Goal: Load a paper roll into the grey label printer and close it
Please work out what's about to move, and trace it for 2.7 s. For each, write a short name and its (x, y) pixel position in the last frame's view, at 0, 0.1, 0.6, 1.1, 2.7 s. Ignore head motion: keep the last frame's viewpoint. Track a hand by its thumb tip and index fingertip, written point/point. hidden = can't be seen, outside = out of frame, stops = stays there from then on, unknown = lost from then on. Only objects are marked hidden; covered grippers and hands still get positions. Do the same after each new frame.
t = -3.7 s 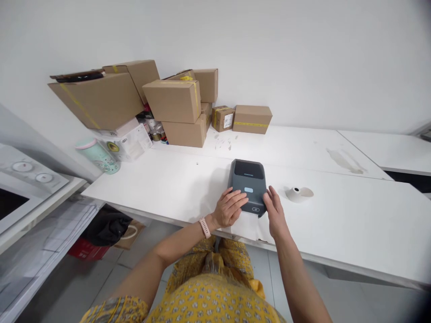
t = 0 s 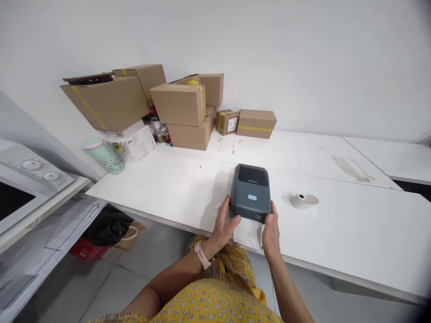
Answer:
grey label printer: (251, 192) (251, 192) (251, 188) (251, 179) (252, 181)
large white paper roll: hidden hidden (249, 187) (249, 187) (298, 183)
left hand: (239, 216)/(229, 197) (237, 215)/(229, 197) (233, 182)/(233, 172) (235, 191)/(235, 181) (237, 193)/(238, 189)
right hand: (270, 214)/(273, 202) (271, 214)/(274, 202) (285, 163)/(284, 148) (280, 126)/(280, 125) (297, 192)/(290, 173)

